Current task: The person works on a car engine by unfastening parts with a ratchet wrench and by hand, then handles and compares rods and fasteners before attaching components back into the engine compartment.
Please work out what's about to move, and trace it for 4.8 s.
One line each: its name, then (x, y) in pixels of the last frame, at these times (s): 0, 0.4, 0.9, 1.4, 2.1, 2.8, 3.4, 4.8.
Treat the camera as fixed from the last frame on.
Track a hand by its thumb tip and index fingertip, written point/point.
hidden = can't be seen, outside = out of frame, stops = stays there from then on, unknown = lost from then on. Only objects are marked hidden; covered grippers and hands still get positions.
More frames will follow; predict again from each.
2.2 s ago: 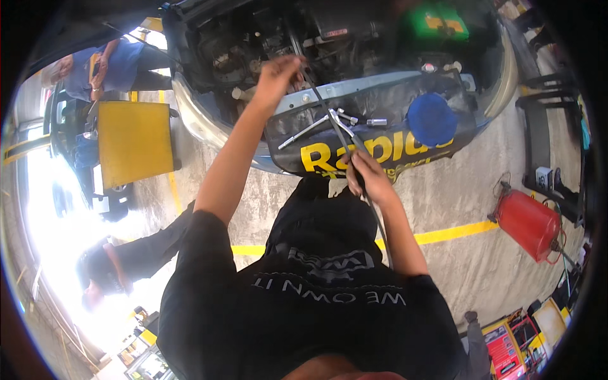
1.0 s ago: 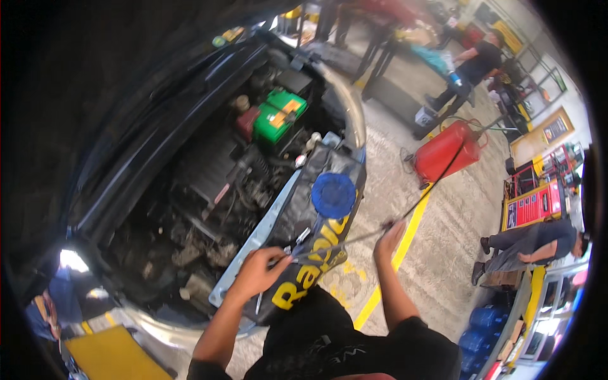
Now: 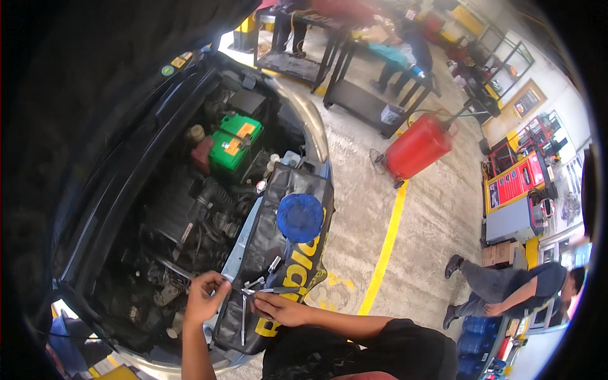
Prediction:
long straight black cable tie: (261, 292) (230, 270) (236, 271) (238, 256) (259, 265) (251, 268) (252, 261) (263, 267)
left hand: (229, 283)/(226, 287) (194, 253)/(199, 254) (213, 257)/(215, 254) (230, 256)/(228, 252) (229, 261)/(227, 257) (231, 266)/(226, 258) (220, 263)/(217, 255) (235, 262)/(231, 253)
right hand: (255, 302)/(255, 314) (222, 267)/(221, 271) (203, 240)/(204, 242) (199, 231)/(199, 231) (209, 239)/(211, 242) (202, 241)/(206, 241) (196, 234)/(200, 234) (206, 233)/(210, 235)

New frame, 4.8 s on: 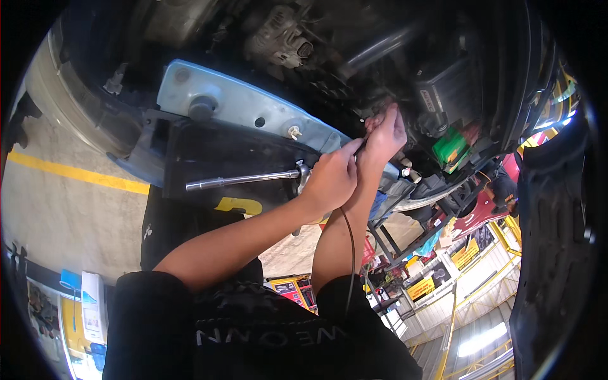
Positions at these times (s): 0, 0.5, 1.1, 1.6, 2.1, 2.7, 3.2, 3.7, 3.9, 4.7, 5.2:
long straight black cable tie: (346, 217) (360, 211) (383, 167) (389, 131) (389, 151) (384, 104) (370, 166) (353, 161) (352, 170) (368, 172) (364, 179)
left hand: (351, 161)/(358, 145) (359, 160)/(367, 143) (379, 117)/(381, 105) (376, 112)/(370, 103) (382, 99)/(386, 87) (382, 95)/(388, 71) (376, 96)/(381, 60) (375, 87)/(379, 56) (373, 82)/(380, 67) (372, 95)/(365, 91) (366, 88)/(363, 80)
right hand: (395, 105)/(383, 100) (392, 104)/(382, 102) (398, 94)/(387, 92) (390, 78)/(383, 74) (393, 120)/(371, 108) (399, 106)/(377, 96) (373, 109)/(354, 91) (369, 102)/(365, 96) (372, 97)/(359, 96) (387, 110)/(368, 100) (378, 112)/(366, 109)

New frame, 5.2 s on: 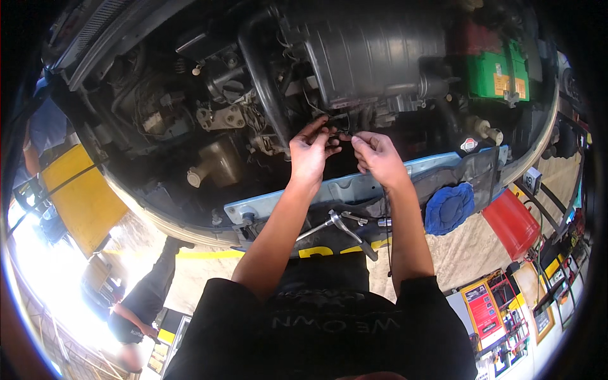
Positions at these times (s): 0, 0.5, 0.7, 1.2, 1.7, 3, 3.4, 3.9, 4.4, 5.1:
long straight black cable tie: (385, 199) (364, 197) (360, 186) (344, 174) (338, 168) (316, 164) (341, 151) (348, 145) (353, 140) hidden
left hand: (327, 131)/(328, 121) (349, 122)/(343, 117) (348, 113)/(345, 116) (290, 107)/(296, 102) outside outside outside outside outside (330, 5)/outside
right hand: (351, 139)/(343, 144) (348, 138)/(346, 139) (347, 129)/(344, 132) (337, 105)/(334, 117) (334, 102)/(331, 112) (315, 123)/(315, 115) (348, 161)/(345, 138) outside/(319, 2) (362, 145)/(350, 159) (369, 33)/(358, 57)

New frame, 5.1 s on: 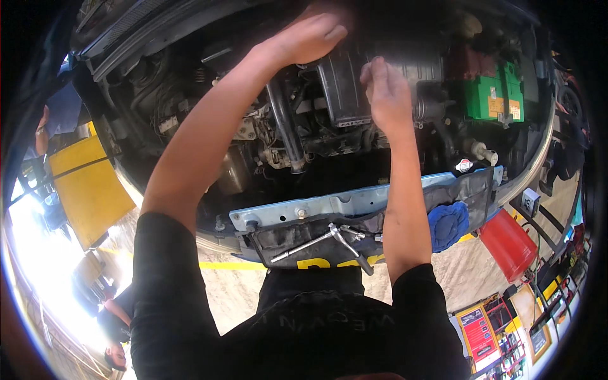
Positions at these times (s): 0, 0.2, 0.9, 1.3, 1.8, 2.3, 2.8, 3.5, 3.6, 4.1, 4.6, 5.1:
long straight black cable tie: hidden hidden hidden (361, 169) (360, 231) (361, 260) (366, 300) (360, 366) (361, 366) (346, 372) (331, 377) (327, 377)
left hand: (343, 34)/(342, 25) (350, 16)/(339, 24) (366, 17)/(355, 17) outside (321, 157)/(324, 149) (364, 222)/(368, 222) (372, 316)/(376, 312) (347, 367)/(355, 366) (346, 368)/(355, 367) (332, 368)/(341, 370) (323, 370)/(332, 374) (320, 369)/(328, 375)
right hand: (375, 61)/(363, 82) (372, 64)/(361, 85) (370, 63)/(358, 84) (379, 194)/(368, 202) (384, 302)/(366, 287) (403, 328)/(378, 327) (388, 333)/(398, 318) (357, 373)/(353, 369) (357, 374)/(352, 370) outside/(341, 376) outside/(331, 379) outside

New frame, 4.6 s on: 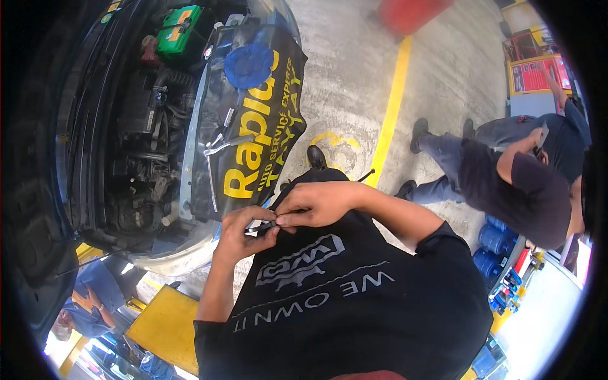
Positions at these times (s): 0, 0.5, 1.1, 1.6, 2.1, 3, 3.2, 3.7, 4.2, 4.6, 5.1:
long straight black cable tie: (280, 221) (280, 228) (359, 138) (377, 25) (368, 33) (359, 41) (370, 36) (403, 22) (408, 65) (459, 97) (515, 125)
bent black cable tie: (364, 15) (364, 15) (364, 15) (364, 15) (364, 15) (349, 21) (361, 7) (445, 91) (494, 150) (494, 163) (517, 155)
left hand: (274, 227)/(267, 215) (275, 231)/(271, 222) (340, 152)/(339, 135) (364, 39)/(368, 34) (354, 40)/(354, 41) (370, 43)/(369, 44) (357, 31)/(356, 38) (399, 27)/(399, 32) (413, 66)/(406, 67) (462, 100)/(457, 98) (515, 125)/(513, 125)
right hand: (282, 224)/(296, 229) (283, 233)/(296, 238) (359, 140)/(357, 144) (411, 14)/(408, 11) (387, 36)/(388, 38) (362, 44)/(363, 47) (369, 33)/(370, 37) (429, 102)/(424, 109) (473, 155)/(467, 154) (480, 173)/(475, 172) (508, 174)/(505, 174)

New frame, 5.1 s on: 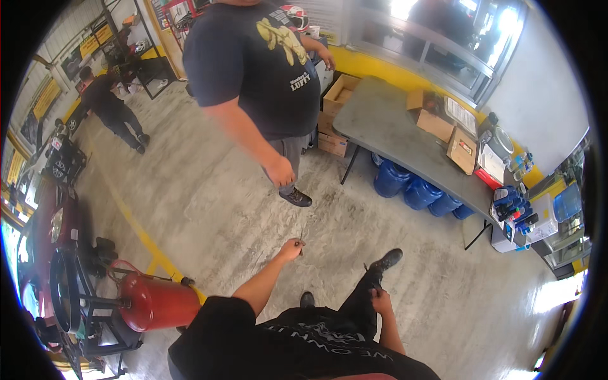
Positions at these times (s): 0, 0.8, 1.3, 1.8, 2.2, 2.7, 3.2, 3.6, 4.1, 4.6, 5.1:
long straight black cable tie: (301, 243) (319, 203) (357, 213) (370, 224) (379, 214) (376, 197) (367, 237) (390, 269) (410, 297) (350, 306) (354, 356)
bent black cable tie: (347, 293) (340, 186) (345, 203) (366, 232) (379, 218) (380, 203) (377, 208) (380, 208) (360, 209) hidden hidden
left hand: (301, 246)/(302, 246) (330, 227)/(324, 223) (370, 228)/(361, 222) (392, 247)/(383, 242) (396, 236)/(387, 230) (398, 218)/(388, 214) (396, 251)/(386, 250) (439, 288)/(435, 294) (414, 292)/(408, 296) (367, 299)/(365, 302) (366, 347)/(370, 343)
right hand: (373, 289)/(372, 290) (348, 200)/(343, 202) (363, 201)/(356, 205) (377, 223)/(371, 226) (386, 216)/(380, 219) (390, 201)/(383, 205) (385, 207)/(378, 211) (387, 205)/(381, 210) (376, 207)/(370, 211) (372, 219)/(373, 216) (312, 283)/(313, 280)

